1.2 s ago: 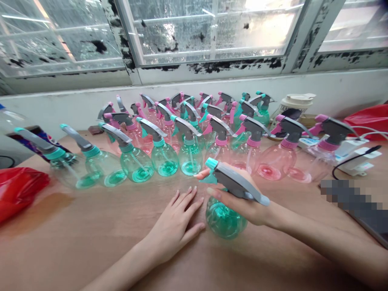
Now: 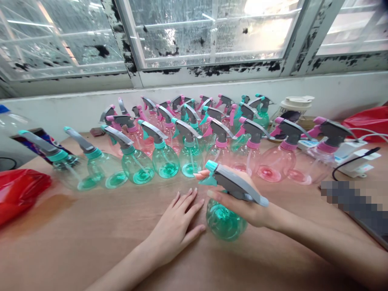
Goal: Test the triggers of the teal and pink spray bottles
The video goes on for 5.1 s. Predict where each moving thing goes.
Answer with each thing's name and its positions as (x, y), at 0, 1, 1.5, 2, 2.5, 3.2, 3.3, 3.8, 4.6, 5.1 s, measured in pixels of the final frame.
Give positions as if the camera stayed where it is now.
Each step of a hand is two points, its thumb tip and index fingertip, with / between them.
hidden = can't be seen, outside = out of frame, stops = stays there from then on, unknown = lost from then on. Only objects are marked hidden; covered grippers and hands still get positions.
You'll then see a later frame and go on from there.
teal spray bottle: (226, 211) (225, 210) (225, 211) (225, 210) (226, 211) (158, 233) (135, 243) (28, 219) (48, 181) (41, 174)
left hand: (205, 227)/(205, 205) (205, 227)/(205, 202) (205, 228)/(206, 204) (205, 227)/(206, 204) (205, 233)/(205, 202) (167, 261)/(161, 220) (140, 272)/(135, 228) (16, 234)/outside (36, 188)/(9, 174) (79, 176)/(58, 171)
right hand: (210, 196)/(200, 178) (210, 194)/(203, 183) (211, 194)/(203, 180) (210, 194)/(202, 182) (211, 193)/(203, 181) (104, 245)/(121, 204) (57, 283)/(95, 207) (62, 276)/(80, 233) (95, 246)/(107, 229) (99, 269)/(102, 255)

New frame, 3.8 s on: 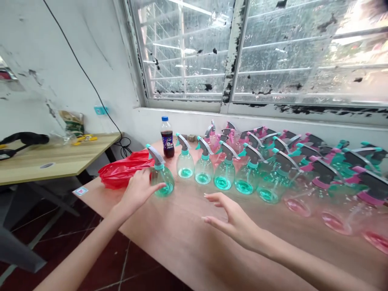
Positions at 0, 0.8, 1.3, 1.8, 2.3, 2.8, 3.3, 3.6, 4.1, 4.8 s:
teal spray bottle: (161, 176) (168, 157) (166, 152) stops
teal spray bottle: (185, 162) (185, 162) (185, 160) (183, 175) (279, 231) (372, 280) (341, 246) (340, 242) stops
left hand: (165, 182)/(158, 172) (168, 160)/(161, 148) (191, 161)/(178, 154) (189, 174)/(175, 169) (282, 240)/(264, 214) outside/(346, 249) (274, 217)/(269, 213) (270, 219)/(264, 212) (272, 226)/(264, 210) (274, 227)/(266, 211)
right hand: (205, 219)/(205, 199) (210, 212)/(210, 205) (221, 228)/(219, 220) (242, 260)/(236, 249) (297, 251)/(286, 198) (356, 240)/(343, 222) (331, 224)/(319, 208) (325, 217)/(324, 218) (324, 217)/(313, 203) (324, 218)/(314, 205)

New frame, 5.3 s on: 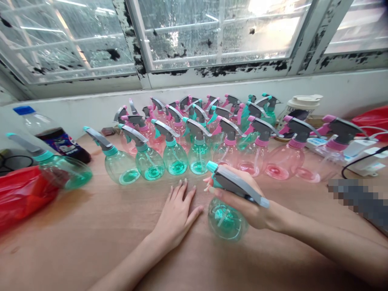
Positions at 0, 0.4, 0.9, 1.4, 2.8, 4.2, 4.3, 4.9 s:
right hand: (212, 190)/(218, 195) (215, 193)/(206, 183) (214, 194)/(201, 183) (213, 194)/(209, 187) (215, 193)/(205, 185) (216, 193)/(209, 186) (216, 193)/(207, 185) (214, 192)/(216, 193)

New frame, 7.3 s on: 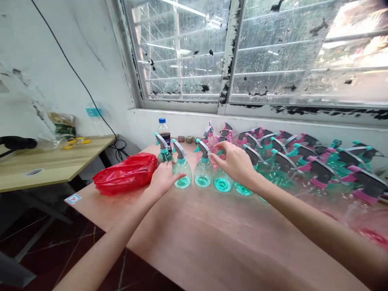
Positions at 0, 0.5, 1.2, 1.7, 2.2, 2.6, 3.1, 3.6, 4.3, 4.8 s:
teal spray bottle: (181, 169) (183, 163) (184, 159) stops
teal spray bottle: (204, 168) (203, 168) (220, 207) (314, 248) (333, 245) (330, 244) (329, 240) (330, 240) (338, 239) (334, 240)
left hand: (184, 173)/(176, 165) (187, 165)/(177, 161) (228, 220)/(218, 196) (339, 283)/(313, 235) (302, 235)/(290, 206) (303, 241)/(287, 216) (302, 244)/(290, 221) (301, 271)/(288, 224) (299, 273)/(289, 224) (298, 271)/(292, 224)
right hand: (211, 155)/(215, 149) (205, 151)/(210, 154) (226, 196)/(229, 192) (330, 228)/(316, 209) (333, 216)/(334, 215) (330, 214)/(327, 213) (331, 215)/(320, 202) (333, 215)/(321, 201) (343, 213)/(339, 214) (335, 213)/(325, 203)

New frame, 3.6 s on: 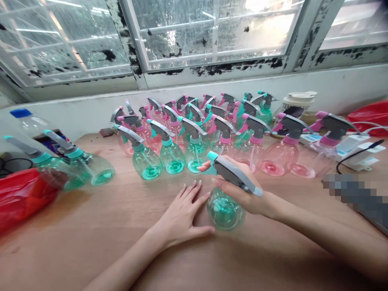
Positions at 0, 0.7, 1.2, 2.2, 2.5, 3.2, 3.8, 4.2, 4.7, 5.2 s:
teal spray bottle: (226, 201) (227, 198) (227, 199) (226, 198) (227, 200) (228, 205) (223, 208) (227, 211) stops
right hand: (215, 182)/(204, 172) (215, 180)/(218, 180) (214, 181)/(210, 172) (214, 179)/(208, 172) (212, 180)/(219, 183) (213, 190)/(205, 179) (213, 190)/(203, 178) (211, 187)/(214, 189) (211, 187)/(204, 175) (211, 187)/(203, 174)

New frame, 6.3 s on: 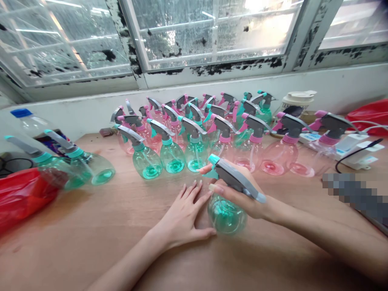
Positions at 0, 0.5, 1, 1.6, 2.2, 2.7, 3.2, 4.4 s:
teal spray bottle: (227, 206) (208, 207) (127, 225) (118, 172) (116, 165) (117, 162) stops
teal spray bottle: (146, 158) (146, 158) (146, 158) (145, 164) (147, 168) (169, 204) (233, 209) (225, 198)
left hand: (214, 235)/(213, 192) (215, 235)/(205, 185) (135, 231)/(127, 205) (121, 178)/(105, 168) (118, 169)/(99, 159) (163, 230)/(157, 195) (242, 238)/(231, 195) unknown
right hand: (211, 189)/(207, 178) (185, 192)/(185, 176) (77, 252)/(86, 199) (121, 140)/(132, 132) (123, 147)/(136, 145) (137, 188)/(158, 185) (215, 207)/(209, 182) (212, 178)/(206, 168)

